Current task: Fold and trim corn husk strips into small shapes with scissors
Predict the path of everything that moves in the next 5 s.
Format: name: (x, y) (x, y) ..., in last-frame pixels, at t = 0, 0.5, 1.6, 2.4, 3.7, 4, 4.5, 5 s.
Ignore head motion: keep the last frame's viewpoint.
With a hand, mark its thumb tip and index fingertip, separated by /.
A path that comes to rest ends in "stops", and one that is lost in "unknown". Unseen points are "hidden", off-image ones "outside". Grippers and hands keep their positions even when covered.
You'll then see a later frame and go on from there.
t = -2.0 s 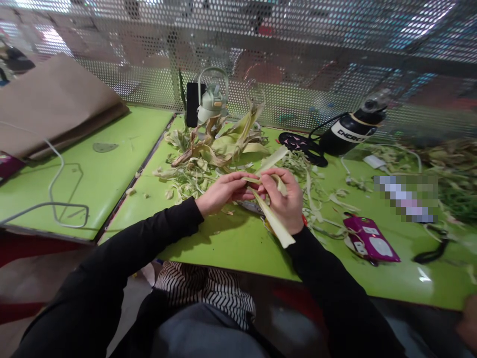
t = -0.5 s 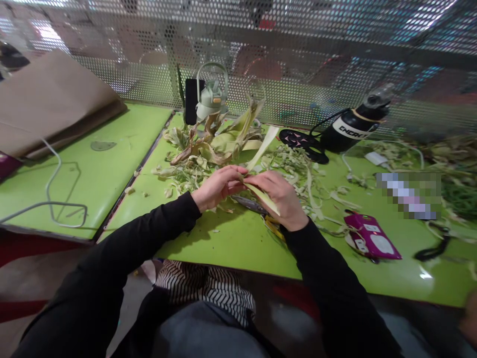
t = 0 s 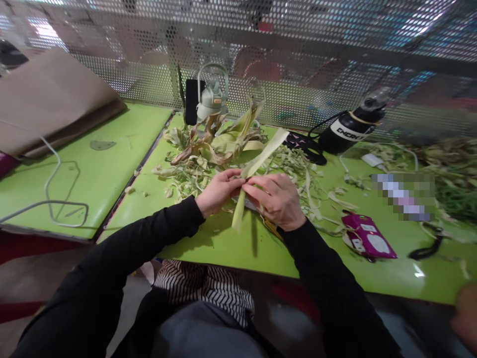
pale green corn husk strips: (245, 181) (252, 179) (248, 179) (261, 171) (243, 168) (250, 175) (250, 175) (247, 187)
left hand: (246, 180)/(245, 173) (250, 180)/(245, 180) (241, 173)/(241, 176) (257, 181)/(249, 177) (242, 170)/(240, 170) (247, 179)/(243, 177) (247, 180)/(243, 177) (245, 193)/(243, 191)
right hand: (248, 191)/(240, 189) (251, 189)/(247, 183) (251, 189)/(244, 184) (254, 177)/(258, 175) (249, 184)/(244, 190) (253, 178)/(252, 176) (252, 179)/(255, 178) (246, 189)/(241, 187)

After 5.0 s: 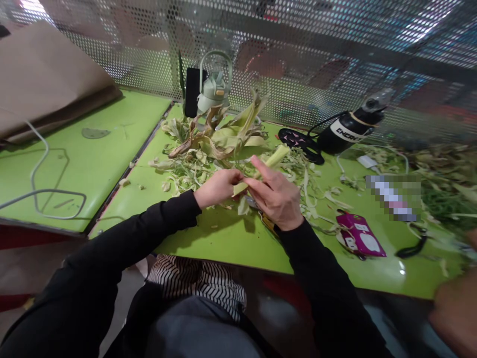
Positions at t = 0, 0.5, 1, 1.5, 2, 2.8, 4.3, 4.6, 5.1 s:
left hand: (245, 189)/(243, 187) (250, 187)/(248, 187) (258, 188)/(249, 184) (253, 185)/(250, 185) (256, 188)/(252, 180) (251, 180)/(249, 176) (250, 177)/(247, 177) (251, 178)/(247, 179) (252, 175)/(248, 182)
right hand: (247, 185)/(241, 182) (250, 179)/(247, 178) (252, 174)/(263, 169) (254, 180)/(249, 178) (257, 175)/(249, 172) (258, 175)/(252, 177) (252, 181)/(251, 182) (254, 180)/(253, 187) (259, 176)/(252, 172)

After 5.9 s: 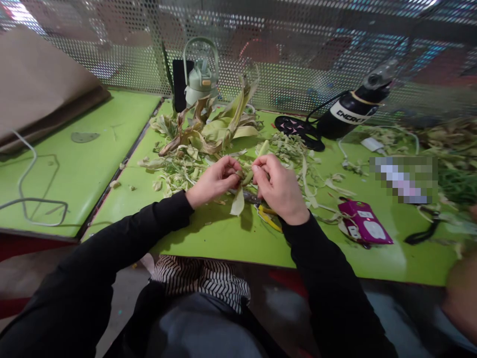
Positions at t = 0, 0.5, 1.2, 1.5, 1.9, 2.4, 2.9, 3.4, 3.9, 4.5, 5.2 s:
pale green corn husk strips: (245, 179) (241, 178) (238, 177) (240, 174) (236, 168) (246, 166) (250, 167) (244, 170) (238, 168) (241, 171) (246, 181)
left hand: (240, 177)/(239, 170) (241, 170)/(239, 169) (238, 171)/(235, 168) (242, 176)/(239, 172) (235, 161)/(227, 163) (239, 166)/(234, 167) (235, 168)/(237, 167) (234, 180)/(235, 171) (244, 177)/(242, 173) (241, 178)/(233, 175) (252, 179)/(238, 196)
right hand: (252, 167)/(250, 169) (246, 175)/(243, 178) (240, 172)/(244, 176) (242, 170)/(247, 172) (251, 162)/(259, 167) (234, 172)/(235, 165) (244, 166)/(248, 160) (235, 176)/(235, 162) (233, 179)/(246, 162) (245, 167)/(242, 160) (244, 168)/(246, 173)

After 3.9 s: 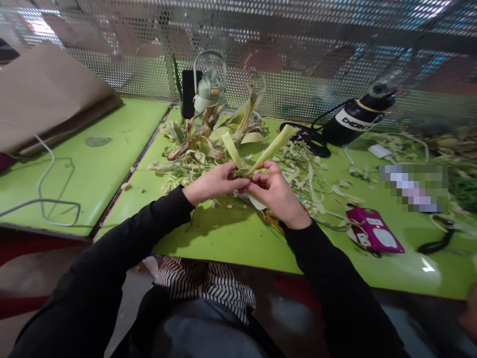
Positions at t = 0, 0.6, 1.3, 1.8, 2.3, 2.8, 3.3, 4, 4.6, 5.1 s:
pale green corn husk strips: (245, 173) (248, 176) (253, 185) (253, 187) (247, 170) (246, 168) (237, 164) (242, 169) (240, 172) (253, 188)
left hand: (251, 182)/(249, 178) (248, 183)/(241, 180) (260, 184)/(245, 200) (264, 187)/(253, 202) (247, 165)/(255, 175) (250, 173)/(248, 175) (242, 166)/(247, 161) (250, 169)/(244, 170) (245, 166)/(242, 173) (261, 191)/(254, 199)
right hand: (241, 184)/(253, 168) (253, 172)/(250, 165) (252, 173)/(253, 178) (259, 164)/(255, 176) unknown

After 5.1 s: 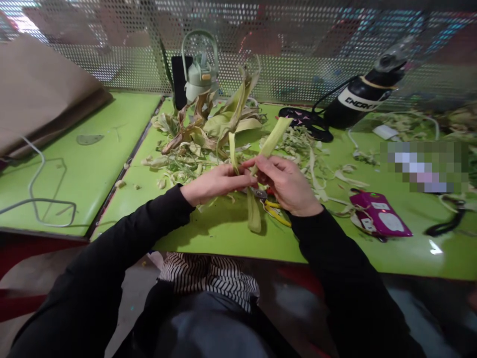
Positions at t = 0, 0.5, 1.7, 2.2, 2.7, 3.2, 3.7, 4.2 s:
pale green corn husk strips: (250, 177) (253, 184) (260, 190) (262, 192) (268, 206) (249, 166) (246, 166) (249, 161)
left hand: (259, 180)/(252, 189) (244, 188)/(260, 189) (254, 193)/(252, 207) (258, 196)/(244, 204) (257, 209)/(245, 217) (262, 169)/(247, 180) (244, 171)/(235, 181) unknown
right hand: (254, 153)/(247, 168) (274, 144)/(286, 126) (252, 162)/(259, 165) (253, 162)/(264, 167) (249, 164)/(256, 169) (251, 168)/(259, 161) (249, 165)/(246, 166) (250, 167)/(247, 158)

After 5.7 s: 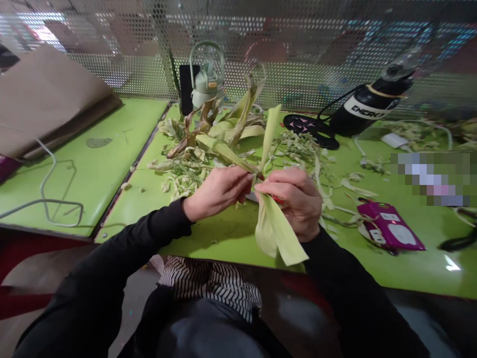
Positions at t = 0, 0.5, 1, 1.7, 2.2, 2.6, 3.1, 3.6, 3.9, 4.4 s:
pale green corn husk strips: (260, 179) (256, 169) (251, 174) (255, 178) (256, 198) (258, 192) (258, 206) (256, 196) (253, 197) (257, 195)
left hand: (255, 175)/(245, 193) (257, 168)/(250, 180) (257, 170)/(250, 181) (261, 176)/(263, 189) (260, 201)/(261, 212) (267, 195)/(271, 204) (271, 205)/(264, 225) (262, 188)/(269, 199) (267, 203)/(266, 214) (258, 195)/(267, 197)
right hand: (255, 192)/(251, 190) (262, 180)/(255, 170) (258, 188)/(250, 175) (266, 174)/(261, 164) (252, 182)/(257, 186) (254, 174)/(266, 185) (247, 180)/(259, 190) (254, 175)/(259, 191) (247, 180)/(252, 193) (260, 166)/(247, 175)

